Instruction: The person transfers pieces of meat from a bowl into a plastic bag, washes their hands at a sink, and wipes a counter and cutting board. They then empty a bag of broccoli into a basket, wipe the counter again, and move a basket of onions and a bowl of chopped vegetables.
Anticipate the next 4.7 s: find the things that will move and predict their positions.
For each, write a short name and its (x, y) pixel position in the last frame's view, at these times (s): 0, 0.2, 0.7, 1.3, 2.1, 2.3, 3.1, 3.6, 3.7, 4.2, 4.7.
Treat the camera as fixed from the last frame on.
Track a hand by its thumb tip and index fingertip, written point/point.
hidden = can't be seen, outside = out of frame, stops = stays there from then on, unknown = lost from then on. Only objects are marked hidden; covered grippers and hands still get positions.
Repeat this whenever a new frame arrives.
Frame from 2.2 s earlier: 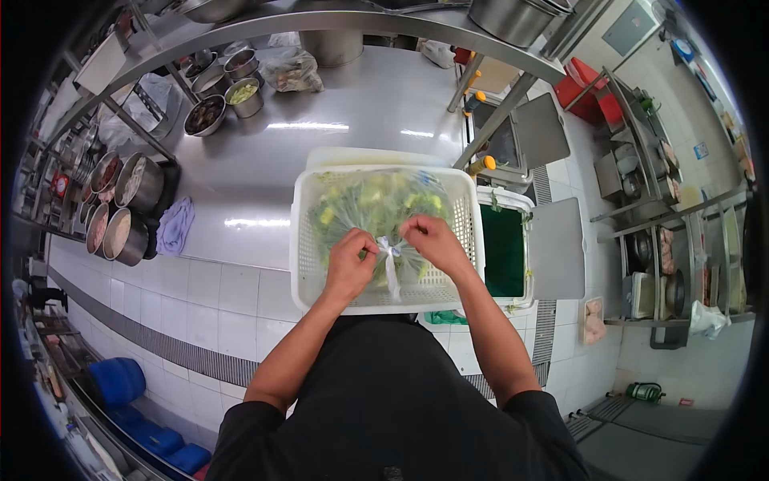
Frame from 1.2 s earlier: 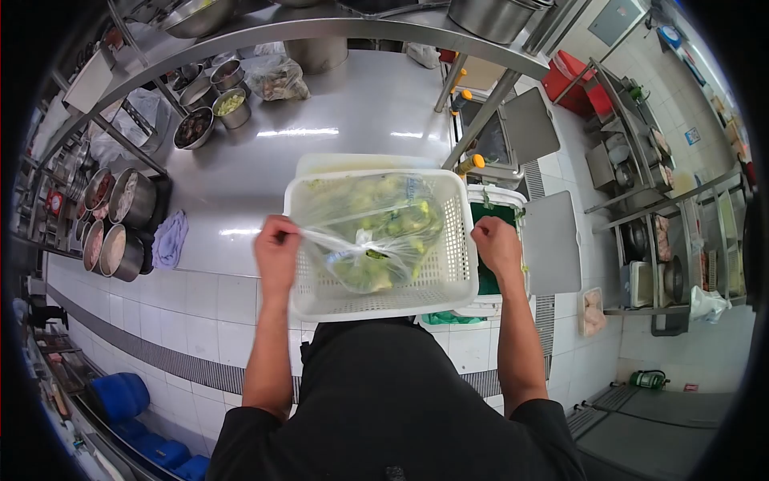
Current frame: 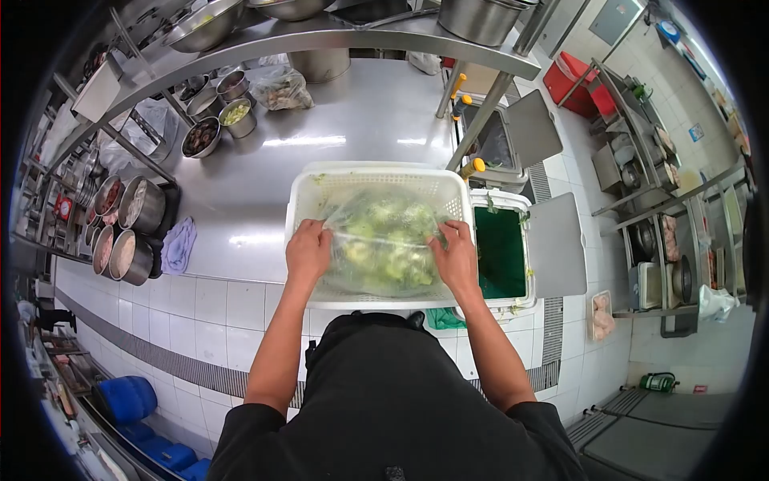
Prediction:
clear plastic bag: (382, 240) (381, 239) (384, 190) (410, 128) (599, 164) (593, 147) (493, 139) stops
pile of broccoli florets: (383, 244) (380, 248) (369, 252) (384, 240) stops
left hand: (328, 232)/(324, 224) (322, 194)/(318, 206) (379, 115)/(385, 117) (415, 84)/(412, 67) (343, 247)/(343, 227) (374, 210)/(376, 189) (320, 234)/(317, 221) (312, 205)/(307, 200) (310, 209)/(304, 198) (341, 232)/(330, 222) (349, 205)/(349, 196)
right hand: (434, 239)/(443, 228) (447, 203)/(452, 206) (426, 121)/(429, 123) (408, 123)/(429, 102) (623, 166)/(629, 162) (616, 147)/(616, 144) (498, 219)/(502, 215) (498, 291)/(497, 286) (492, 310)/(490, 308) (450, 371)/(449, 369) (456, 395)/(456, 394)

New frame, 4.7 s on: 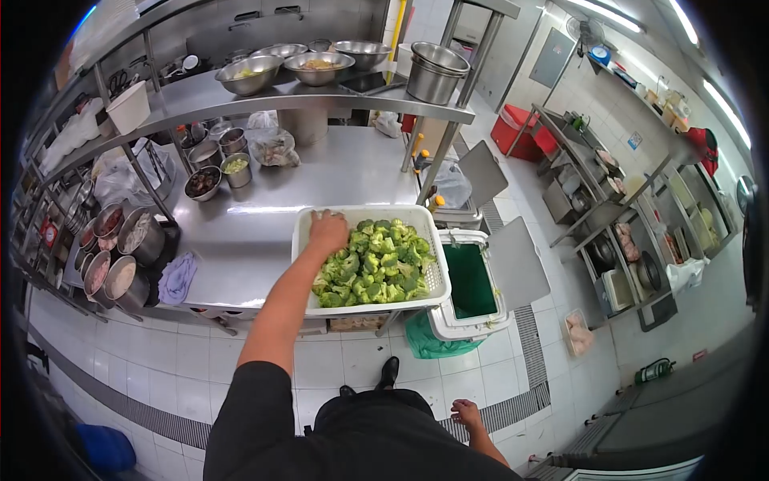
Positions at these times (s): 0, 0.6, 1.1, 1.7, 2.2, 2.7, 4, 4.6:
white perforated basket for broccoli: (370, 259) (372, 271) (324, 393) (348, 345) (355, 315) stops
pile of broccoli florets: (374, 262) (370, 274) (323, 394) (347, 346) (351, 317) stops
purple cleaning cloth: (177, 278) (177, 278) (177, 278) (177, 278) (177, 278) (177, 278) (395, 251) (441, 286)
left hand: (344, 231)/(343, 225) (316, 298)/(315, 297) (325, 462)/(313, 452) (351, 383)/(348, 379) (358, 333)/(355, 330) (205, 305)/(200, 301) (402, 252)/(403, 245) (453, 287)/(451, 284)
right hand: (454, 403)/(453, 403) (463, 375)/(461, 375) (484, 368)/(482, 369) (512, 351)/(508, 350) (520, 365)/(518, 366) (464, 354)/(464, 356) (483, 381)/(481, 383) (493, 378)/(490, 381)

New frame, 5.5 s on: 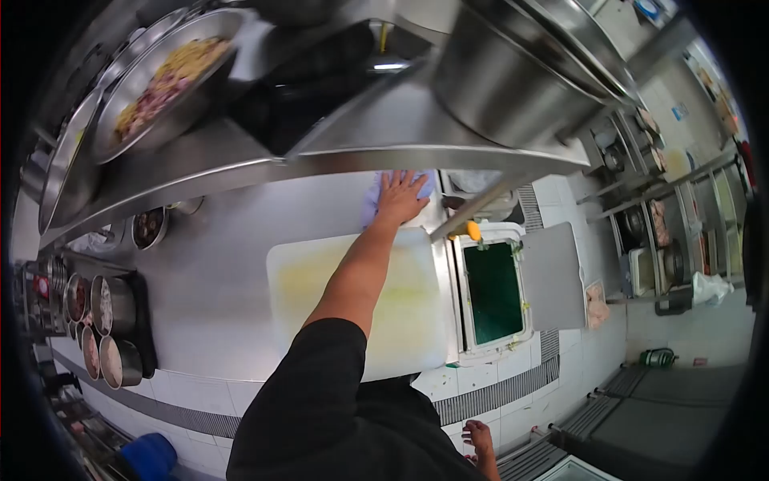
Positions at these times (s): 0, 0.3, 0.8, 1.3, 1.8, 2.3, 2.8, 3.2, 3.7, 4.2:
purple cleaning cloth: (394, 192) (291, 202) (178, 277) (226, 299) (269, 328) (374, 353) (177, 348) (144, 314) (154, 315) (154, 315)
left hand: (427, 197)/(423, 174) (302, 195)/(286, 178) (174, 280)/(157, 277) (229, 314)/(220, 299) (292, 372)/(280, 358) (402, 399)/(403, 385) (161, 375)/(152, 367) (125, 353)/(105, 335) (226, 373)/(225, 353) (88, 225)/(76, 172)
right hand: (468, 423)/(466, 423) (467, 403)/(466, 401) (442, 381)/(443, 380) (446, 403)/(445, 400) (456, 438)/(454, 437) (454, 447)/(452, 446) (383, 462)/(383, 459) (374, 460)/(375, 455) (400, 467)/(398, 462) (415, 428)/(414, 423)

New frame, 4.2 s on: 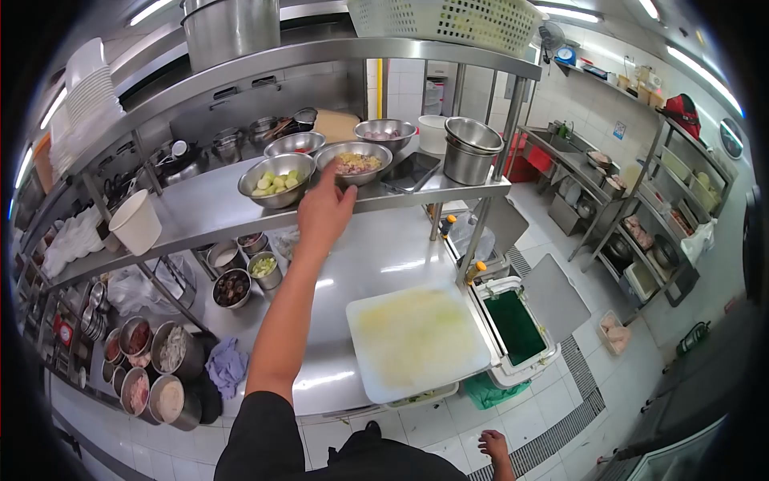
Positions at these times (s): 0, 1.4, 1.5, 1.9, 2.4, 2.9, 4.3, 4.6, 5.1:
steel bowl of chopped onion and ginger: (353, 162) (396, 356) stops
left hand: (349, 189)/(340, 172) (380, 368)/(378, 351) (381, 369)/(379, 353) (358, 366)/(362, 363) stops
right hand: (484, 435)/(482, 433) (395, 367)/(383, 347) (394, 367)/(383, 350) (399, 360)/(395, 348) (402, 363)/(388, 355) (392, 362)/(388, 351) (410, 361)/(400, 349) (394, 368)/(393, 350) (404, 355)/(400, 347)

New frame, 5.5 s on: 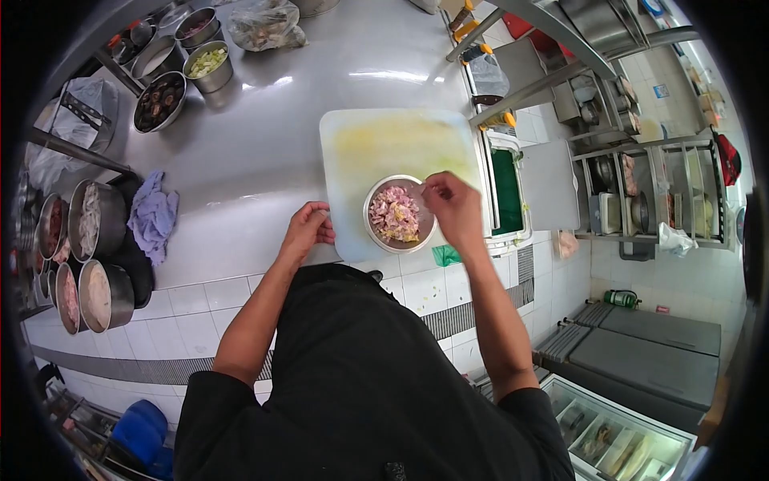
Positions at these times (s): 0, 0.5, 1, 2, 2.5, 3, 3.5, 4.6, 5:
purple cleaning cloth: (153, 216) (153, 216) (153, 216) (153, 216) (153, 216) (153, 216) (143, 217) (368, 174) (375, 188)
steel bowl of chopped onion and ginger: (399, 214) (402, 214) (596, 293) (430, 175) (367, 175) hidden hidden hidden hidden
left hand: (323, 211)/(329, 208) (373, 242)/(375, 220) (475, 332)/(515, 279) (388, 250)/(377, 221) (347, 229)/(333, 208) unknown
right hand: (426, 193)/(424, 187) (442, 196)/(439, 187) (473, 319)/(471, 326) (504, 214)/(504, 204) (468, 219)/(467, 206) (450, 221)/(448, 214) (445, 225)/(444, 218) (337, 171)/(322, 177) (516, 278)/(510, 277)

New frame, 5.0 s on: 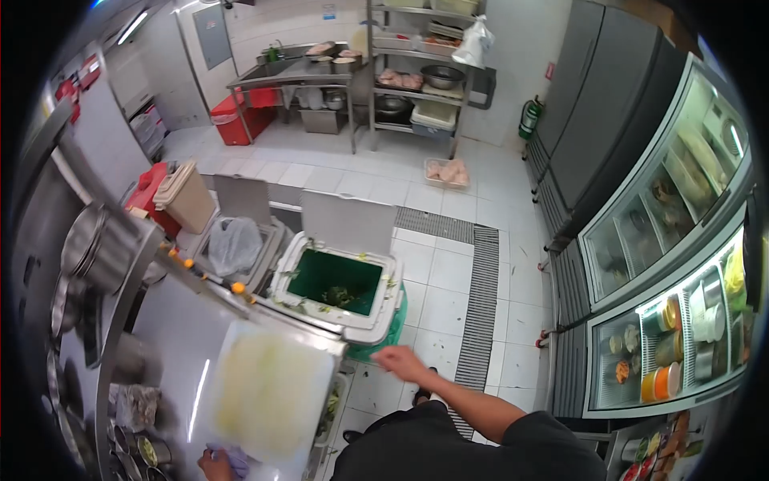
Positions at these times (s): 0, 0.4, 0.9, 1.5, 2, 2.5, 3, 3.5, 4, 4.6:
purple cleaning cloth: (228, 459) (288, 415) hidden hidden hidden hidden hidden hidden hidden hidden
left hand: (209, 448)/(207, 448) (358, 304)/(357, 316) (418, 165)/(417, 166) (428, 124)/(424, 126) (379, 109)/(380, 112) (384, 24)/(385, 25) (383, 21)/(384, 21) (379, 22)/(378, 22) (374, 37)/(373, 41) (379, 31)/(380, 33)
right hand: (375, 359)/(375, 360) (485, 273)/(488, 277) (519, 288)/(521, 289) (488, 205)/(486, 208) (435, 75)/(434, 78) (416, 27)/(417, 29) (421, 24)/(423, 25) (413, 29)/(415, 31) stops

